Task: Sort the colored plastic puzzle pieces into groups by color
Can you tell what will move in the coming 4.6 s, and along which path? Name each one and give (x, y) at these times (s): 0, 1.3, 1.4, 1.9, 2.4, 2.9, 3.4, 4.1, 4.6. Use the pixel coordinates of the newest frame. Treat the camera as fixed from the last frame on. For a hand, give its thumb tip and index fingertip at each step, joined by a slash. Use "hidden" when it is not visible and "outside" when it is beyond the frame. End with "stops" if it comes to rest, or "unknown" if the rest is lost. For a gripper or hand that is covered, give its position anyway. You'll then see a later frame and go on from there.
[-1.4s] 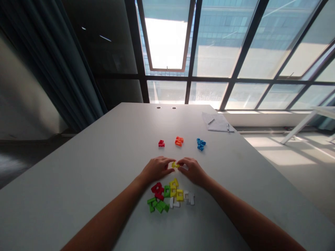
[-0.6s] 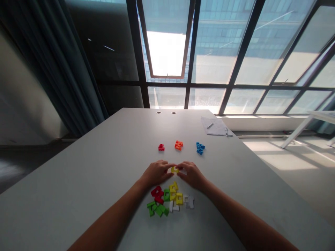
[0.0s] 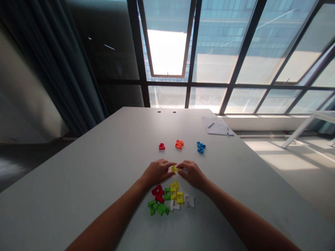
yellow puzzle piece: (175, 169) (182, 157) stops
yellow puzzle piece: (174, 186) (174, 186) (174, 186) (173, 186) (170, 183) (177, 169) (177, 168) (182, 163) (181, 159)
right hand: (179, 171)/(176, 169) (183, 167)/(179, 158) (183, 168)/(178, 161) (178, 190)/(174, 182) (179, 184)/(170, 180) (181, 171)/(180, 169) (181, 170)/(182, 168) (187, 164)/(183, 162) (187, 165)/(182, 160)

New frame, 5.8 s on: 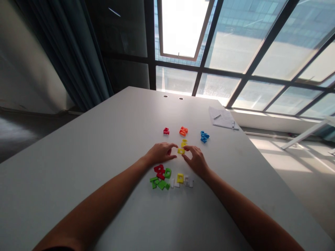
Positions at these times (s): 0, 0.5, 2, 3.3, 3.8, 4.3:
yellow puzzle piece: (181, 151) (179, 152) (192, 145) (189, 144) stops
yellow square puzzle piece: (181, 178) (181, 178) (181, 178) (180, 177) (181, 161) (190, 146)
right hand: (183, 154)/(183, 149) (180, 155)/(183, 149) (194, 149)/(191, 143) (179, 176)/(177, 167) (181, 168)/(177, 155) (190, 149)/(192, 147)

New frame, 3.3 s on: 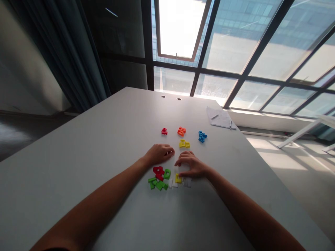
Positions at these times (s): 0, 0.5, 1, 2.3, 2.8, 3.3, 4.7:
yellow square puzzle piece: (178, 178) (179, 162) (187, 147) (185, 148) stops
white puzzle piece: (185, 181) (185, 181) (185, 181) (184, 178) (179, 156) (178, 157) (181, 151)
left hand: (172, 153)/(173, 155) (172, 153)/(173, 155) (172, 153)/(173, 155) (172, 153)/(173, 154) (174, 157)/(175, 151) (174, 156)/(174, 154) (171, 152)/(173, 147)
right hand: (178, 177)/(175, 167) (179, 169)/(175, 156) (188, 150)/(190, 147) (184, 188)/(180, 174) (177, 159)/(183, 151) (175, 162)/(179, 152) (184, 156)/(186, 146)

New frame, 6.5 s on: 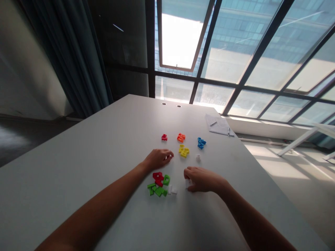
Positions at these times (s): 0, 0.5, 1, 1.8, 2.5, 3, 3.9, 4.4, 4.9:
white puzzle piece: (188, 183) (182, 162) (179, 162) (185, 157) (205, 157) stops
white puzzle piece: (172, 190) (172, 190) (172, 190) (172, 190) (172, 190) (171, 185) (171, 164) stops
left hand: (171, 157)/(173, 158) (172, 159)/(173, 159) (175, 163)/(174, 160) (173, 160)/(172, 161) (172, 159)/(172, 160) stops
right hand: (190, 193)/(186, 181) (180, 166)/(179, 159) (179, 166)/(177, 158) (182, 161)/(186, 148) (204, 162)/(201, 154) (174, 189)/(175, 185) (174, 167)/(172, 166) stops

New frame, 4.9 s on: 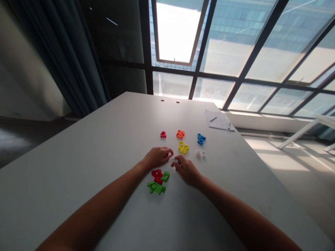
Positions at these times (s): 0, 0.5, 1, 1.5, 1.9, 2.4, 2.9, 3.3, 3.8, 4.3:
white puzzle piece: (173, 160) (173, 163) (173, 163) (173, 163) (172, 163) (173, 163) (174, 155) (175, 157) (191, 149) (202, 148)
left hand: (169, 156)/(172, 156) (171, 156)/(172, 157) (171, 156)/(171, 157) (171, 156)/(171, 157) (170, 156)/(171, 157) (170, 156)/(171, 157) (173, 159)/(177, 149) (174, 160)/(173, 156) (173, 155)/(172, 156) (173, 155)/(171, 158)
right hand: (175, 163)/(174, 162) (174, 166)/(173, 164) (174, 167)/(173, 165) (174, 166)/(173, 165) (174, 167)/(173, 166) (173, 167)/(173, 165) (177, 157)/(176, 159) (180, 155)/(176, 159) (191, 151)/(190, 150) (204, 149)/(203, 148)

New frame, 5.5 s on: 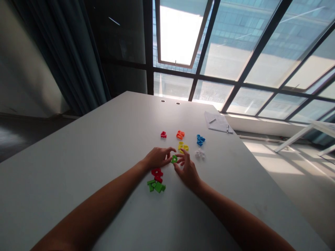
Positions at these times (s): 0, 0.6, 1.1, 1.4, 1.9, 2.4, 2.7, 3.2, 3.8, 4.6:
green puzzle piece with hole: (174, 160) (175, 157) (176, 155) (176, 154) (166, 144) stops
green puzzle piece: (161, 187) (161, 187) (161, 187) (161, 187) (161, 187) (161, 187) (165, 177) (175, 157) (172, 148) (163, 145)
left hand: (171, 158)/(175, 153) (175, 162)/(176, 154) (174, 159)/(176, 153) (174, 159)/(176, 152) (166, 146)/(164, 142) (166, 148)/(166, 140) (166, 146)/(168, 141) (172, 159)/(173, 156) (171, 152)/(169, 149) (164, 148)/(160, 146)
right hand: (175, 164)/(180, 149) (175, 161)/(182, 147) (178, 158)/(182, 148) (178, 157)/(181, 148) (177, 163)/(175, 155) (161, 197)/(160, 185) (167, 180)/(165, 176) (177, 160)/(180, 153) (176, 163)/(178, 151) (174, 167)/(170, 164)

